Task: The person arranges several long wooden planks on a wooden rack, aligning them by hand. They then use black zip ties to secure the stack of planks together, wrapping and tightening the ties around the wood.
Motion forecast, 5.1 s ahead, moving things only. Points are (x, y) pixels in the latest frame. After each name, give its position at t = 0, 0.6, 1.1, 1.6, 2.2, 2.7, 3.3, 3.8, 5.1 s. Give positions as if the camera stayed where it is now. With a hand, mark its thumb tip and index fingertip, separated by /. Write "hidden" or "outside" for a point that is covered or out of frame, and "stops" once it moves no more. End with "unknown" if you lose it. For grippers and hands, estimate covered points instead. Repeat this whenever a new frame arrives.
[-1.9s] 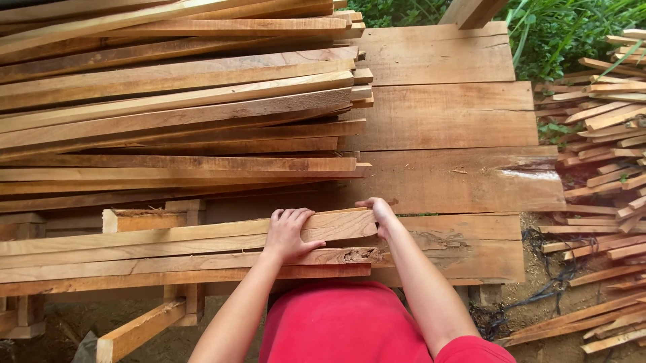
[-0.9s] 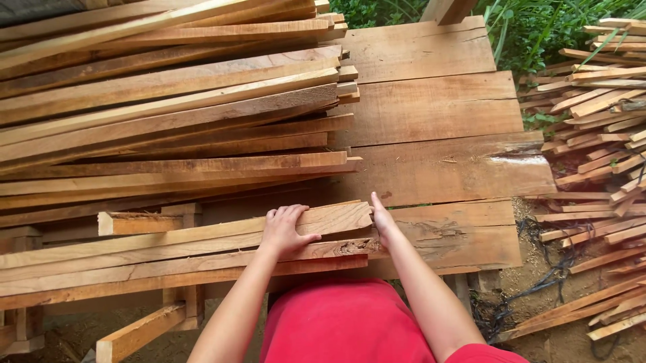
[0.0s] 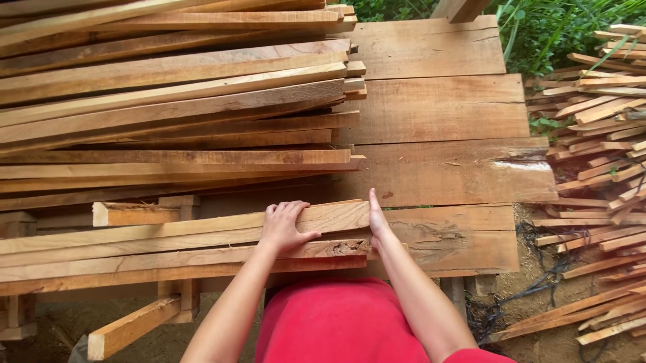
left hand: (317, 234)/(308, 205) (311, 229)/(303, 200) (307, 228)/(301, 203) (308, 228)/(299, 202) (323, 275)/(322, 248) (318, 265)/(319, 253) (305, 267)/(309, 254) stops
right hand: (376, 189)/(369, 202) (354, 257)/(358, 230) (360, 251)/(358, 235) (370, 194)/(369, 190) (399, 211)/(379, 222) (395, 211)/(374, 224) (379, 211)/(356, 222) (380, 210)/(344, 230) (383, 208)/(345, 224)

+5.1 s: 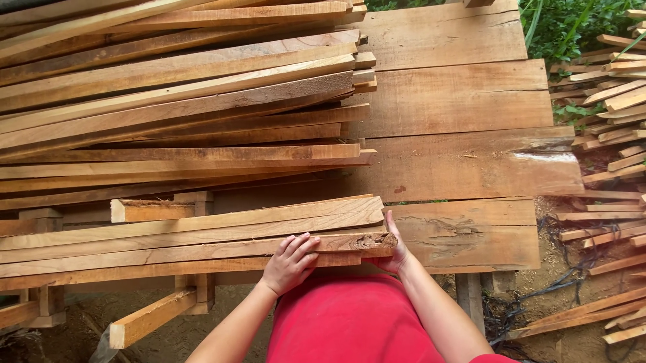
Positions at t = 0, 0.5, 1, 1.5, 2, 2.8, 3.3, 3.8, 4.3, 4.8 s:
right hand: (395, 207)/(356, 223) (390, 209)/(357, 226) (381, 231)/(366, 230) (390, 222)/(376, 225) (391, 198)/(375, 210) (395, 212)/(371, 226) (393, 210)/(359, 225) (386, 231)/(375, 229) (375, 250)/(366, 243) (334, 263)/(337, 259)

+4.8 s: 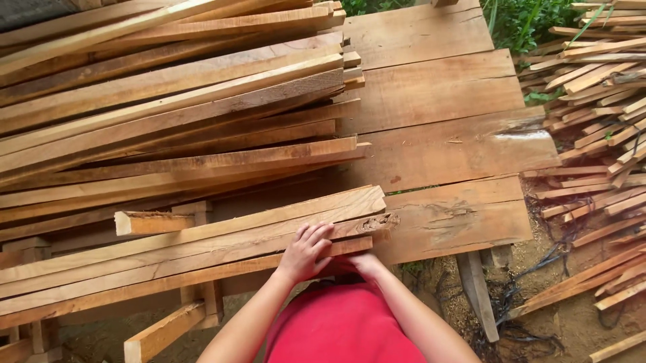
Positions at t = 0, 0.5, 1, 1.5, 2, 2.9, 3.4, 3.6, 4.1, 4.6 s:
stack of long wooden planks: (192, 252) (190, 261) (203, 257) (204, 256) (211, 257) (202, 252) (207, 255) stops
left hand: (331, 259)/(329, 244) (342, 256)/(338, 242) (342, 255)/(343, 241) (345, 254)/(346, 242) (341, 257)/(344, 242) (346, 252)/(348, 239) (345, 255)/(349, 241) (346, 255)/(350, 239) (340, 257)/(339, 225) (341, 258)/(339, 226)
right hand: (342, 257)/(344, 254) (353, 255)/(352, 249) (369, 251)/(368, 245) (414, 205)/(401, 205) (408, 214)/(382, 221) (386, 251)/(382, 245) (408, 201)/(383, 207) (412, 200)/(384, 202) (399, 199)/(387, 193) (404, 221)/(414, 226)

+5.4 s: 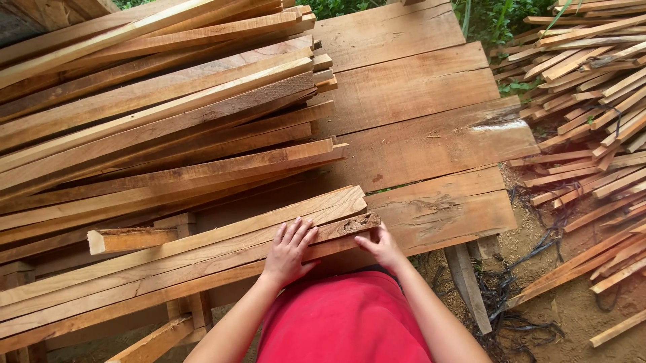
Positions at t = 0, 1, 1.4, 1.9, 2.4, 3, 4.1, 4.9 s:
stack of long wooden planks: (187, 264) (190, 268) (184, 264) (181, 266) (135, 270) (98, 286) (53, 296) (79, 294)
left hand: (316, 263)/(317, 227) (313, 266)/(314, 226) (274, 237)/(249, 211) (273, 234)/(250, 211) (222, 239)/(219, 225) (151, 272)/(128, 248) (71, 326)/(53, 279) (71, 322)/(64, 285)
right hand: (359, 242)/(362, 227) (359, 203)/(361, 199) (324, 217)/(332, 191) (322, 215)/(330, 189) (255, 236)/(255, 217) (189, 258)/(192, 238) (53, 323)/(71, 274) (94, 324)/(83, 283)

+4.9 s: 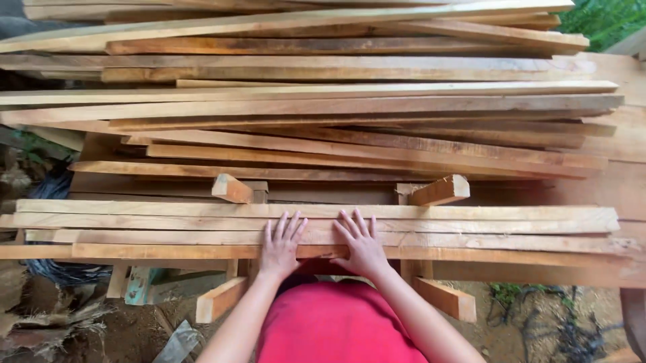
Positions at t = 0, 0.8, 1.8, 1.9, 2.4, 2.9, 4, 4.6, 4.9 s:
stack of long wooden planks: (318, 232) (322, 232) (298, 233) (299, 233) (298, 230) (296, 228) (316, 226) stops
left hand: (294, 256)/(305, 220) (279, 223)/(285, 237) (288, 237)/(299, 236) (288, 238)/(298, 236) (287, 237)/(294, 233) (276, 234)/(287, 232) (328, 267)/(306, 214) (324, 251)/(316, 213) (319, 259)/(327, 221)
right hand: (334, 264)/(334, 222) (388, 232)/(376, 243) (307, 216)/(327, 209) (307, 216)/(326, 209) (303, 214)/(324, 205) (296, 212)/(315, 206) (326, 258)/(342, 203) (329, 245)/(343, 204) (318, 195)/(343, 207)

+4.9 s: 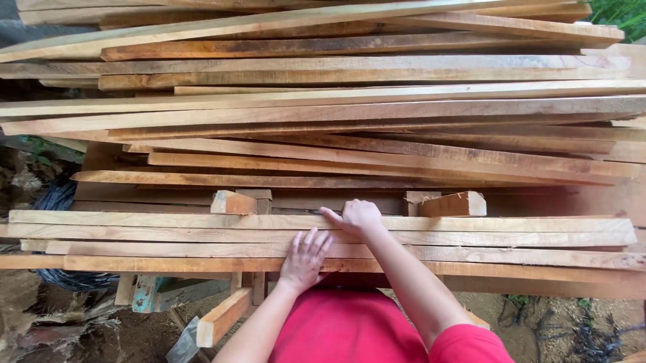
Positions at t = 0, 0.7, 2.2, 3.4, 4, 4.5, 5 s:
stack of long wooden planks: (323, 242) (325, 241) (318, 232) (303, 227) (296, 226) stops
left hand: (321, 274)/(331, 236) (327, 274)/(330, 238) (241, 267)/(224, 224) (122, 252)/(113, 218) (62, 259)/(65, 258) (44, 280)/(31, 278) (48, 278)/(45, 277)
right hand: (322, 212)/(348, 223) (330, 223)/(337, 208) (274, 273)/(294, 226) (134, 251)/(151, 213) (74, 265)/(71, 253) (35, 303)/(47, 289) (28, 294)/(45, 282)

